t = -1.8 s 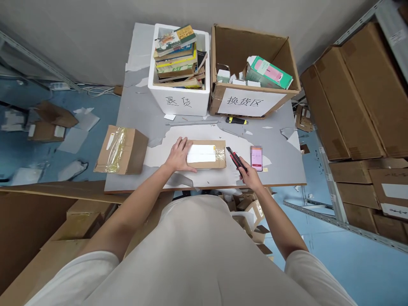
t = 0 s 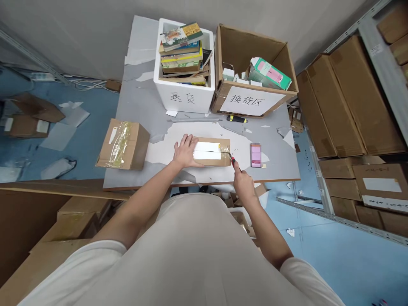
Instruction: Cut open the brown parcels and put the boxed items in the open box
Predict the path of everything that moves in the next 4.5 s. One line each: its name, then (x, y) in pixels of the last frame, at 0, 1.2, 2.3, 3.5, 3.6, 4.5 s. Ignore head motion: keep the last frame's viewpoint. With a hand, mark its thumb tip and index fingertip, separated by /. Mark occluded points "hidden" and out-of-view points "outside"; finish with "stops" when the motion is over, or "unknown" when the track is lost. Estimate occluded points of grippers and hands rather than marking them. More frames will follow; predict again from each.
brown cardboard parcel with large white label: (210, 152) (203, 151) (199, 151) (203, 151) stops
red and black utility knife: (234, 162) (223, 141) hidden (236, 158) (236, 159) (234, 166)
left hand: (203, 165)/(198, 139) (190, 170)/(187, 169) (178, 160)/(174, 159) (196, 166)/(190, 141) stops
right hand: (240, 177)/(237, 162) (224, 142)/(225, 137) unknown

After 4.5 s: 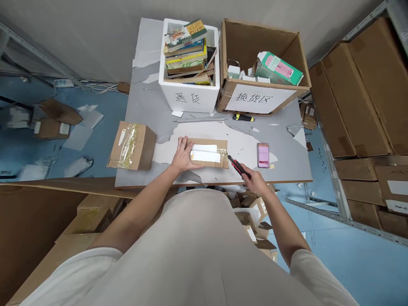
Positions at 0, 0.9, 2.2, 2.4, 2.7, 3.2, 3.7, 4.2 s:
red and black utility knife: (239, 167) (244, 157) (235, 172) stops
left hand: (201, 168)/(195, 143) (201, 167)/(197, 147) (189, 178)/(195, 173) (196, 169)/(196, 160) (202, 161)/(198, 154) (186, 168)/(179, 152) (188, 170)/(181, 147) (188, 170)/(181, 147)
right hand: (243, 175)/(239, 164) (243, 163)/(245, 155) (225, 136)/(222, 129) (226, 132)/(224, 126) (213, 157)/(212, 152) (227, 161)/(224, 150) (234, 155)/(230, 150) unknown

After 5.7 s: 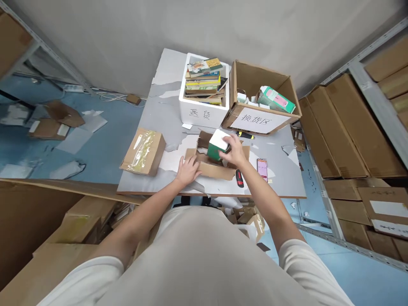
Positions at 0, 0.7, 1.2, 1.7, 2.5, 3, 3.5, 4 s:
brown cardboard parcel with large white label: (215, 160) (226, 141) (224, 137) stops
green and white product box: (219, 145) (231, 170) (219, 170) (218, 172) (215, 171) stops
left hand: (201, 172)/(201, 163) (207, 156)/(206, 147) (218, 180)/(208, 159) (216, 182)/(212, 163) (214, 180)/(213, 163) (214, 178)/(214, 164) (214, 179)/(211, 165) (213, 179)/(210, 165)
right hand: (221, 151)/(222, 139) (226, 173)/(231, 165) (216, 178)/(218, 168) (219, 177)/(216, 165) (216, 177)/(210, 164) (218, 173)/(209, 162) (222, 174)/(215, 174) (218, 170)/(210, 169)

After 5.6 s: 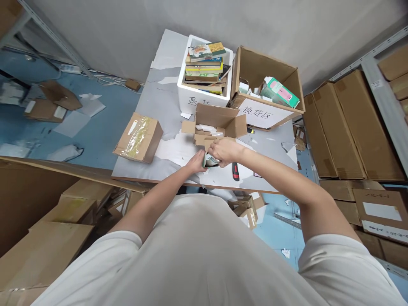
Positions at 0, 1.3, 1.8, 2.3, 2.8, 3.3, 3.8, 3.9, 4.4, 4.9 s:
green and white product box: hidden (200, 158) (200, 158) (200, 158) (200, 158) (200, 158) (200, 158) (200, 158) (200, 158) (191, 159)
cream bottle with pale blue lid: (212, 159) (228, 143) (231, 142) (239, 139) (239, 140) (241, 135) (239, 135) (240, 136) (234, 140) (253, 148)
right hand: (220, 162)/(214, 153) (259, 148)/(244, 118) (263, 122)/(245, 99) (264, 114)/(253, 101) (272, 115)/(259, 112) (267, 117)/(266, 107) (262, 120)/(263, 110) (261, 120)/(262, 111) (254, 130)/(258, 116) (269, 145)/(278, 133)

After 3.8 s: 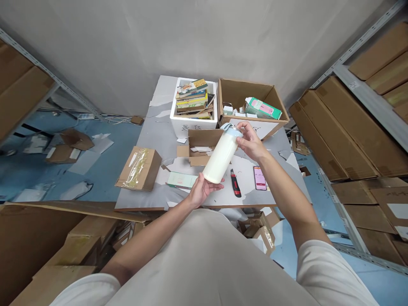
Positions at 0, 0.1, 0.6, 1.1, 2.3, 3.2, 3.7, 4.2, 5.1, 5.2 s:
green and white product box: (182, 180) (182, 180) (182, 180) (186, 182) (194, 186) (198, 189) (197, 189) (199, 185) stops
cream bottle with pale blue lid: (222, 155) (222, 155) (219, 159) (238, 164) (229, 179) (212, 192) (204, 186) (203, 182) hidden hidden
left hand: (201, 171)/(219, 172) (202, 171)/(220, 173) (196, 172)/(216, 176) (168, 190)/(173, 172) (204, 176)/(194, 172) (199, 176)/(199, 177) (202, 173)/(202, 174) (199, 172)/(201, 171) (207, 193)/(195, 170) (206, 193)/(193, 168)
right hand: (236, 140)/(238, 130) (235, 140)/(237, 131) (232, 149)/(235, 135) (251, 160)/(258, 147) (237, 184)/(247, 173) (217, 208)/(221, 198) (206, 198)/(203, 179) (205, 198)/(202, 182) (210, 186)/(204, 184) (208, 185)/(203, 184)

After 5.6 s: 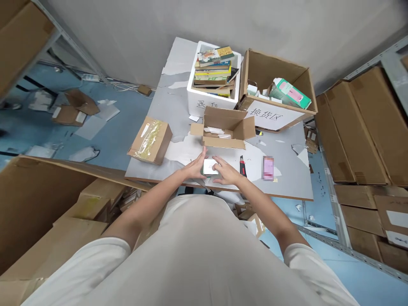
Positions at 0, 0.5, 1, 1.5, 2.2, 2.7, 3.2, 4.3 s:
brown cardboard parcel with large white label: (224, 128) (224, 128) (224, 128) (224, 128) (224, 128) (221, 132) (214, 161) (231, 159)
green and white product box: (210, 167) (208, 169) (310, 72) (260, 79) (257, 85) stops
left hand: (209, 180)/(205, 148) (200, 180)/(199, 160) (190, 165)/(189, 159) (165, 143)/(150, 130) (156, 147)/(141, 143) (205, 151)/(204, 139) (197, 164)/(195, 154) (210, 172)/(206, 166)
right hand: (213, 182)/(213, 173) (211, 179)/(211, 171) (315, 72)/(334, 67) (254, 80)/(264, 75) (267, 93)/(269, 88) (234, 151)/(236, 143) (233, 169)/(236, 164) (246, 189)/(252, 181)

